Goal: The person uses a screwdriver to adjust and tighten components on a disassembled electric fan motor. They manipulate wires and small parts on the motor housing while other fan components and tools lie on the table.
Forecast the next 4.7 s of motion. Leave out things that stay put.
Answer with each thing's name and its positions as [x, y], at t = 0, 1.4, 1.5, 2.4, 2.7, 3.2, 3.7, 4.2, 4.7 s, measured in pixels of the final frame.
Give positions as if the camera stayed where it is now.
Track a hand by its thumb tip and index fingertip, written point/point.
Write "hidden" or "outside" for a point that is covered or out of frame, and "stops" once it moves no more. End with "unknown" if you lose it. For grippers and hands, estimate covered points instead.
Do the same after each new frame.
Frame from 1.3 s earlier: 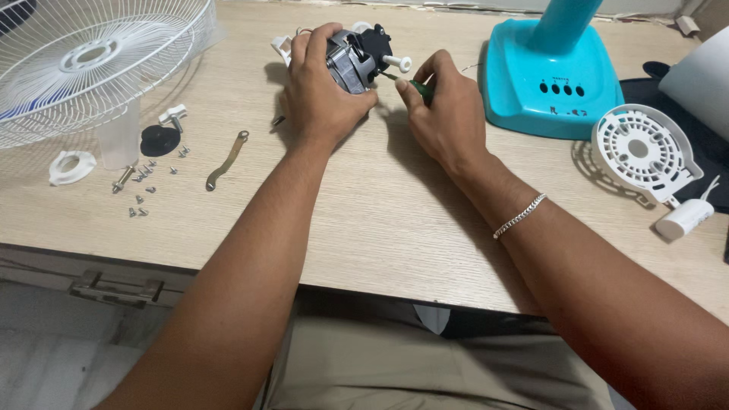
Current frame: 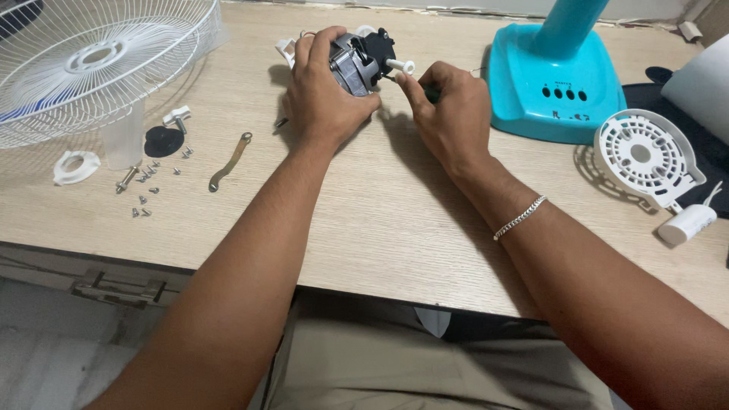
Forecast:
right hand: [399, 77]/[421, 96] [399, 88]/[428, 77] [406, 88]/[428, 76] [406, 84]/[428, 80] [405, 77]/[425, 95] [413, 85]/[433, 85] [416, 66]/[431, 91] [411, 77]/[433, 94] [408, 83]/[428, 83]

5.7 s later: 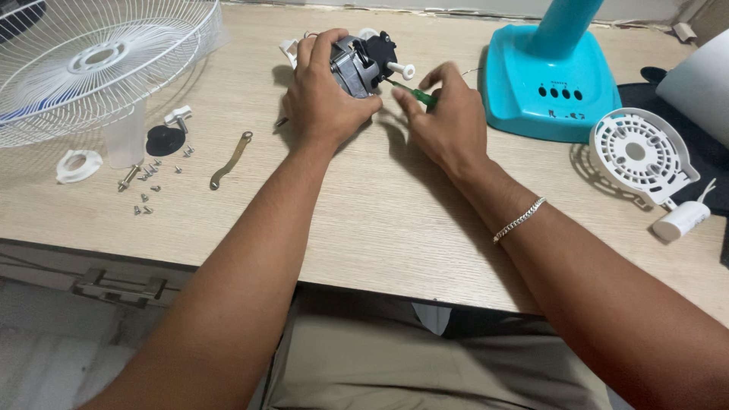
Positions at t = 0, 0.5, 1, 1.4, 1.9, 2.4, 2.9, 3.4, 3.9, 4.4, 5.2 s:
electric fan motor assembly: [358, 66] [358, 64] [358, 65] [357, 65] [358, 65] [358, 65] [366, 69] [366, 69] [369, 71] [372, 70] [384, 74]
green-handled screwdriver: [421, 97] [424, 97] [424, 99] [421, 97] [419, 101] [440, 67] [429, 70] [430, 73] [433, 74] [436, 67] [444, 71]
left hand: [374, 101]/[340, 36] [374, 100]/[341, 34] [374, 100]/[341, 34] [374, 100]/[342, 34] [374, 101]/[343, 36] [375, 101]/[345, 38] [378, 109]/[355, 43] [380, 105]/[355, 45] [384, 106]/[359, 42] [385, 105]/[361, 40] [389, 108]/[377, 43]
right hand: [398, 93]/[426, 89] [401, 88]/[422, 99] [402, 83]/[421, 103] [404, 96]/[426, 88] [395, 99]/[417, 90] [429, 62]/[432, 75] [428, 63]/[419, 77] [431, 64]/[422, 82] [430, 63]/[422, 86] [435, 60]/[429, 83] [441, 63]/[437, 82]

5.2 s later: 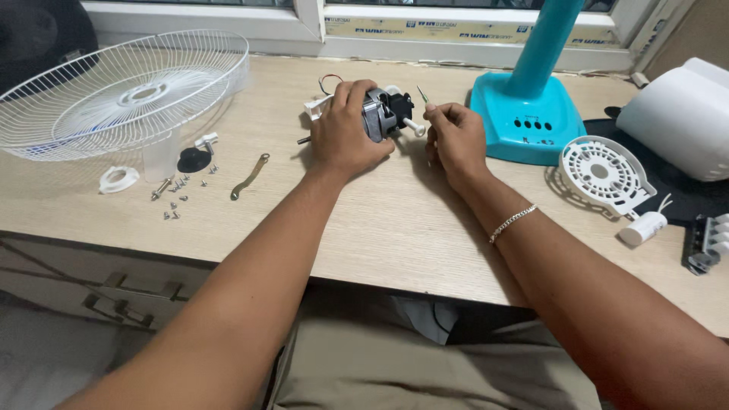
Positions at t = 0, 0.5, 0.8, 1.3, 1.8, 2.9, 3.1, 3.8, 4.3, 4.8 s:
electric fan motor assembly: [379, 114] [378, 106] [377, 100] [378, 99] [380, 96] [361, 62] [363, 53] [366, 43] [366, 49] [362, 59]
green-handled screwdriver: [432, 112] [437, 113] [438, 112] [449, 113] [457, 109] [466, 105] [459, 106] [441, 113] [434, 116] [431, 122]
left hand: [384, 143]/[373, 88] [390, 138]/[375, 82] [394, 139]/[375, 84] [404, 145]/[378, 88] [401, 150]/[385, 94] [358, 138]/[348, 80] [352, 130]/[337, 80] [394, 127]/[335, 69] [341, 108]/[323, 60] [258, 126]/[254, 113]
right hand: [429, 104]/[426, 120] [434, 107]/[432, 122] [435, 108]/[434, 123] [447, 111]/[445, 125] [458, 103]/[453, 126] [455, 105]/[450, 105] [443, 102]/[444, 101] [422, 107]/[420, 113] [415, 116]/[415, 122] [407, 124]/[407, 125]

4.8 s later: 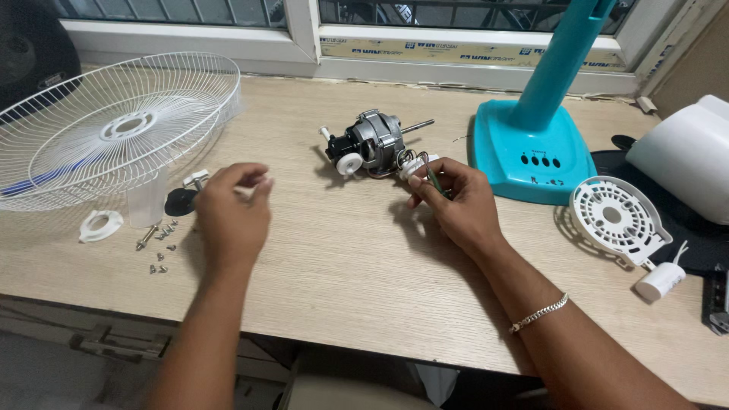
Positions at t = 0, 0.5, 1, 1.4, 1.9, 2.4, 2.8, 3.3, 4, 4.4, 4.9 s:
green-handled screwdriver: [435, 181] [431, 186] [424, 190] [425, 195] [420, 195] [427, 176] [424, 154] [425, 173] stops
curved metal link arm: [246, 229] [236, 228] [283, 224] [376, 231] [386, 198] [381, 180] [380, 171] [380, 186] stops
left hand: [270, 182]/[266, 170] [247, 237]/[224, 230] [275, 227]/[267, 220] [364, 217]/[356, 210] [378, 184]/[372, 181] [364, 175]/[359, 162] [362, 168]/[353, 155] [365, 182]/[352, 163] [366, 189]/[346, 158] [365, 187]/[347, 159] [369, 193]/[344, 159]
right hand: [412, 183]/[412, 183] [408, 185]/[408, 185] [406, 195]/[405, 193] [404, 199]/[407, 192] [402, 203]/[402, 195] [404, 181]/[405, 176] [400, 157]/[399, 158] [401, 176]/[399, 175] stops

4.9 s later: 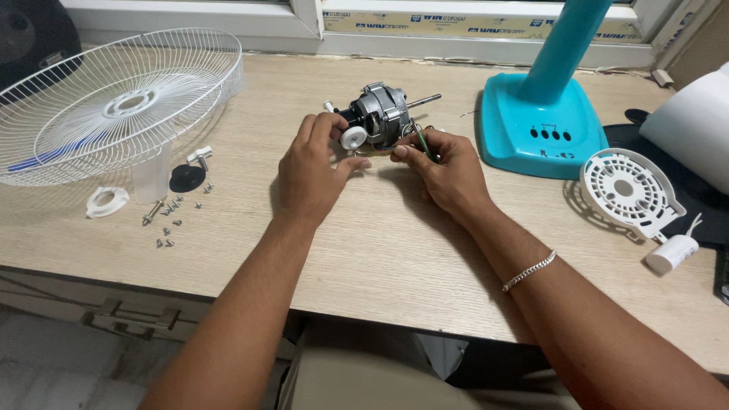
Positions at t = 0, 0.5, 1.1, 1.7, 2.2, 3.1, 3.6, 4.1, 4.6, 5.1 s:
green-handled screwdriver: [424, 143] [427, 140] [426, 141] [428, 140] [427, 140] [447, 138] [457, 142] [461, 140] [462, 137] [466, 136]
curved metal link arm: [377, 153] [380, 150] [380, 151] [380, 150] [381, 150] [387, 137] [408, 134] [411, 134] [412, 132] [417, 128]
left hand: [369, 165]/[344, 130] [364, 166]/[332, 140] [347, 151]/[353, 127] [342, 145]/[349, 119] [340, 145]/[349, 128] [344, 141]/[337, 137] [341, 141]/[354, 122] stops
right hand: [399, 151]/[397, 148] [404, 146]/[399, 145] [405, 146]/[401, 145] [403, 144]/[399, 141] [404, 146]/[400, 143] [424, 127]/[413, 137] [443, 118]/[425, 126] [451, 113]/[424, 127] [427, 137]/[425, 124] [433, 131]/[434, 123]

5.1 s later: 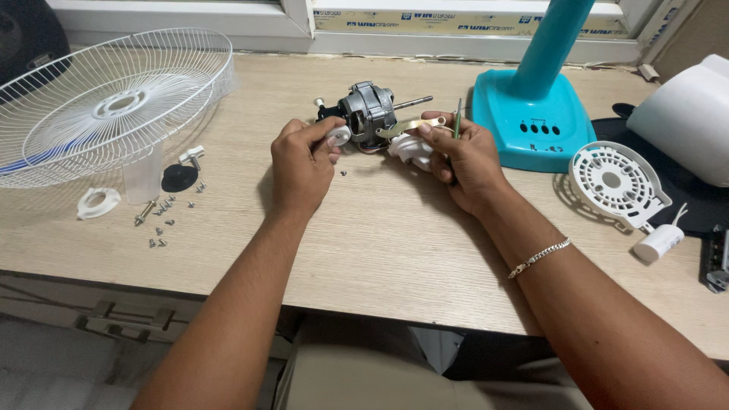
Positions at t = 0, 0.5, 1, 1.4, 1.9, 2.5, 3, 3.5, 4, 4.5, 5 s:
green-handled screwdriver: [457, 132] [456, 133] [440, 135] [438, 136] [444, 128] [436, 132] [422, 140] [435, 134] [388, 127] [372, 144] [364, 143]
curved metal link arm: [409, 125] [409, 125] [383, 132] [381, 137] [409, 139] [401, 153] [388, 141] [391, 145] [366, 133] hidden hidden
left hand: [334, 137]/[343, 119] [330, 140]/[340, 120] [353, 140]/[346, 115] [358, 138]/[353, 122] [310, 111]/[314, 118] [351, 131]/[343, 127] [337, 142]/[342, 122] [327, 138]/[332, 127] [328, 146]/[328, 132] [326, 153]/[324, 121] [338, 144]/[332, 126]
right hand: [424, 127]/[426, 120] [423, 127]/[428, 120] [406, 143]/[408, 151] [396, 147]/[402, 149] [416, 121]/[411, 117] [398, 137]/[397, 133] [387, 147]/[384, 134] [394, 144]/[397, 134] [370, 129]/[370, 123] [352, 142]/[353, 131] [347, 142]/[350, 132]

